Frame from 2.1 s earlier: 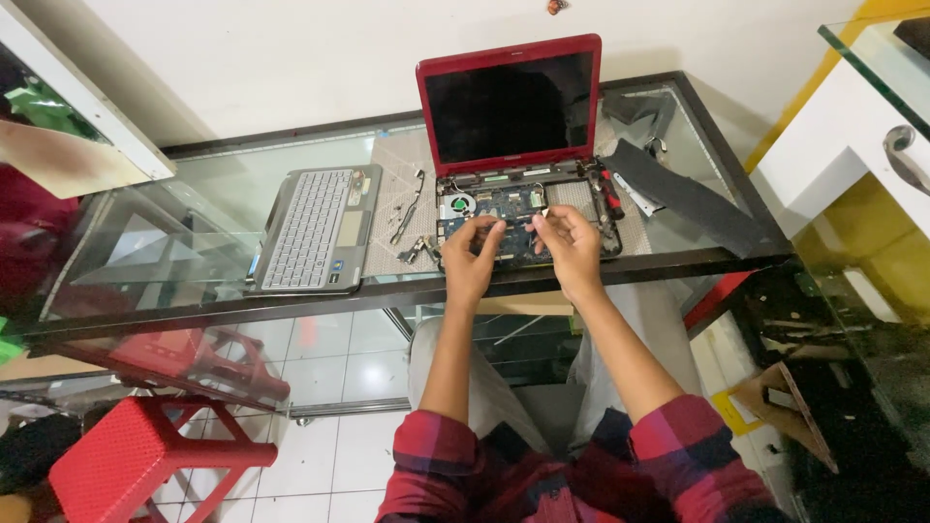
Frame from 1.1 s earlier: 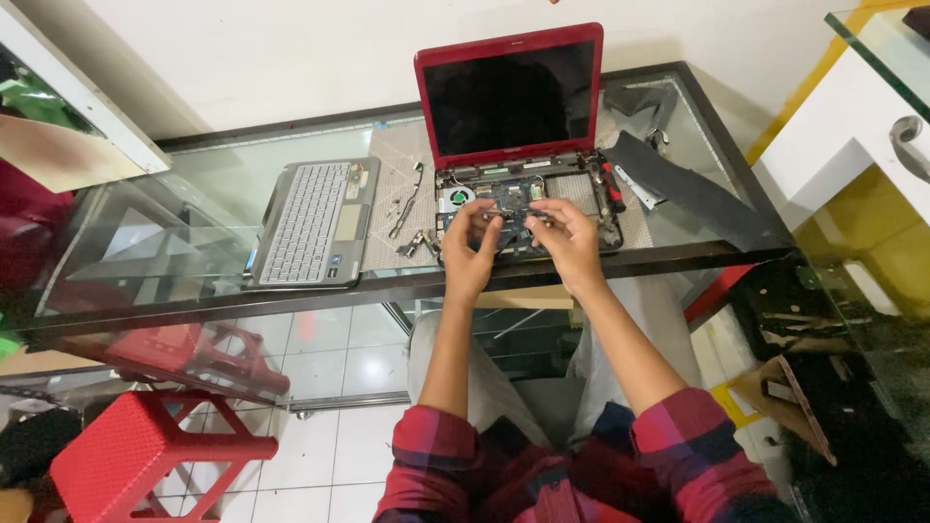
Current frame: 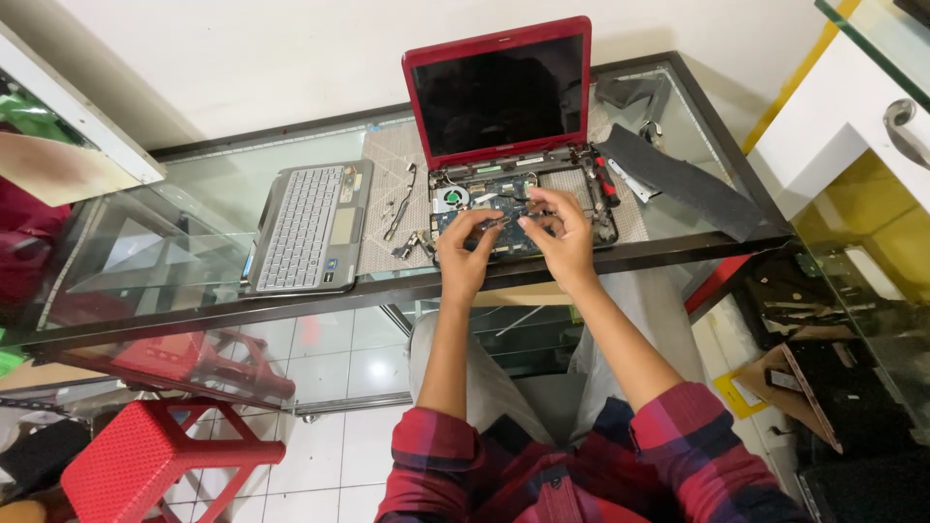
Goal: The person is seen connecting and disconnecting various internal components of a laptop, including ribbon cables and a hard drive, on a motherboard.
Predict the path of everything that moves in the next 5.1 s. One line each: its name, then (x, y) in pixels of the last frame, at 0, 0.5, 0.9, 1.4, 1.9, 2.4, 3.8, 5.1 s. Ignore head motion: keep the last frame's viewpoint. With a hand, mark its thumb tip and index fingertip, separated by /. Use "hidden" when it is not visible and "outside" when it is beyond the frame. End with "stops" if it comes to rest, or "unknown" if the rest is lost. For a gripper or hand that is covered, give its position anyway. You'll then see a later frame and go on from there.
right hand: (519, 218)/(530, 188) (538, 209)/(537, 195) (531, 211)/(532, 202) (526, 218)/(527, 208) (519, 223)/(525, 211) (518, 224)/(527, 213) (532, 215)/(540, 190) (544, 208)/(537, 195)

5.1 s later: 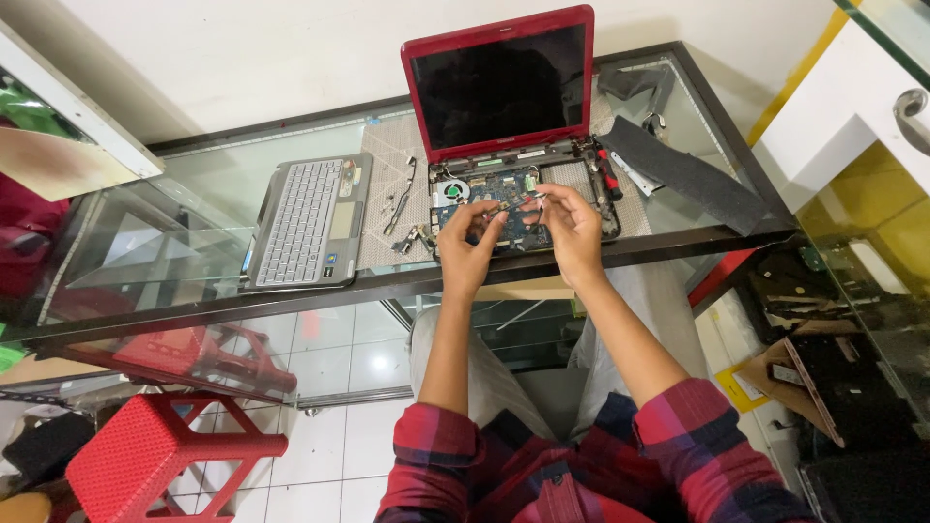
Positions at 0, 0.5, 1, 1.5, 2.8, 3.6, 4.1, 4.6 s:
small blue circuit board: (511, 206) (427, 188) (413, 186) (419, 199) (421, 208) stops
short black cable with connectors: (408, 238) hidden hidden hidden (401, 223) (516, 217) (512, 223) (505, 224)
left hand: (502, 215)/(495, 206) (415, 203)/(413, 207) (408, 201)/(407, 216) (420, 199)/(410, 220) (391, 219)/(401, 219) (508, 224)/(504, 215) (504, 233)/(502, 219) (498, 233)/(496, 222)
right hand: (545, 200)/(538, 187) (545, 201)/(542, 188) (539, 208)/(531, 199) (536, 214)/(528, 208) (538, 215)/(529, 210) (527, 211)/(525, 195) (530, 208)/(518, 213) (521, 223)/(512, 212)

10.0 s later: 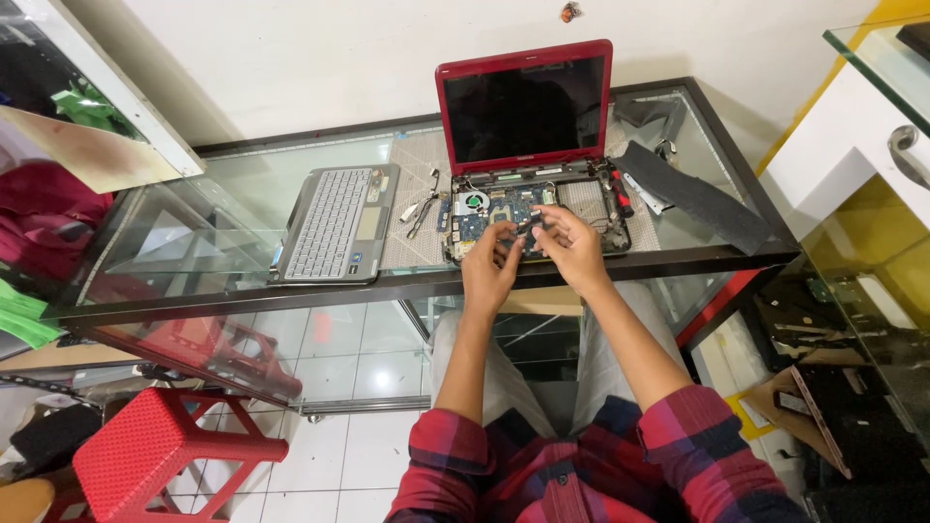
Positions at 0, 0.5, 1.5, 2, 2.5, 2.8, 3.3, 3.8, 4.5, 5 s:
left hand: (519, 241)/(514, 227) (519, 239)/(511, 225) (518, 241)/(510, 229) (520, 241)/(511, 230) (518, 239)/(510, 231) (516, 238)/(509, 229) (516, 241)/(513, 226) (526, 242)/(514, 217) (499, 234)/(495, 218) (517, 239)/(501, 218)

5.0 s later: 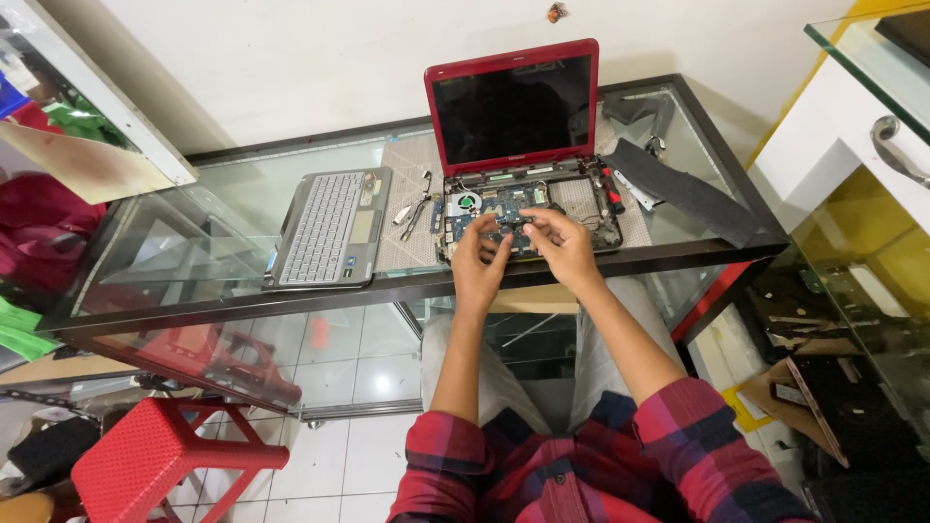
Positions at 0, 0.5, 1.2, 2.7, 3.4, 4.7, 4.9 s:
short black cable with connectors: (513, 224) (513, 213) (516, 204) (513, 207) (533, 198) (519, 205) (518, 203)
left hand: (508, 238)/(492, 218) (510, 226)/(492, 205) (508, 221)/(499, 201) (507, 210)/(501, 214) (521, 206)/(527, 180) (521, 222)/(516, 211) (520, 219)/(515, 209)
right hand: (527, 229)/(524, 211) (524, 224)/(522, 203) (529, 216)/(527, 198) (530, 216)/(527, 213) (526, 218)/(521, 214) (649, 190)/(644, 174) (652, 199)/(651, 181)

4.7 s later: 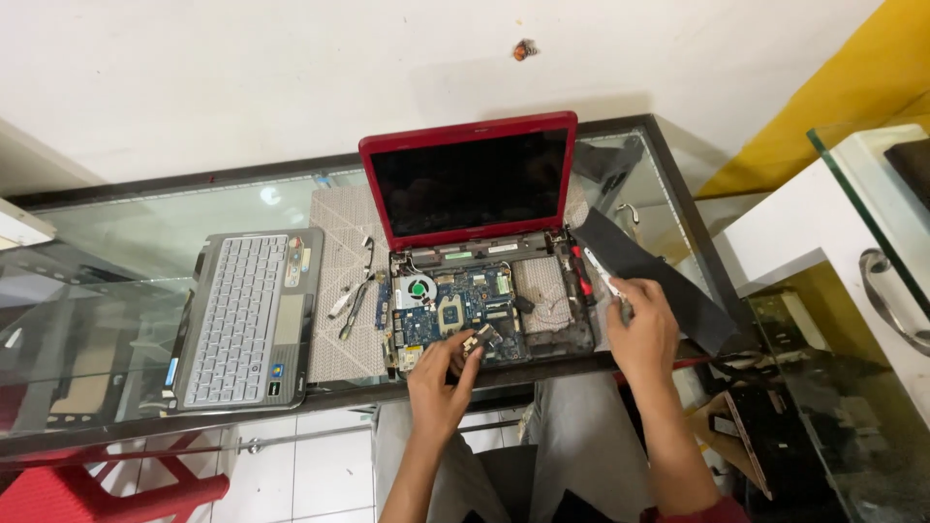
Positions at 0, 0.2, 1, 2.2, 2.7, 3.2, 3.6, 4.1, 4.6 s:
short black cable with connectors: (478, 340) (477, 341) (478, 342) (457, 335) (341, 325) stops
hard drive in metal caddy: (604, 278) (605, 274) (615, 276) (617, 291) (626, 301) (532, 305) (450, 319) (451, 309) (461, 306)
left hand: (480, 352)/(474, 336) (479, 352)/(473, 336) (481, 354)/(474, 338) (464, 332)/(465, 315) (366, 331)/(341, 318) (345, 322)/(305, 311) (411, 336)/(406, 307) (436, 329)/(417, 295) (455, 334)/(445, 304)
right hand: (617, 300)/(611, 280) (618, 302)/(616, 279) (606, 305)/(620, 279) (598, 316)/(646, 285) (618, 336)/(656, 304) (530, 343)/(553, 302) (452, 353)/(470, 328) (480, 319)/(479, 321) (509, 315)/(499, 285)

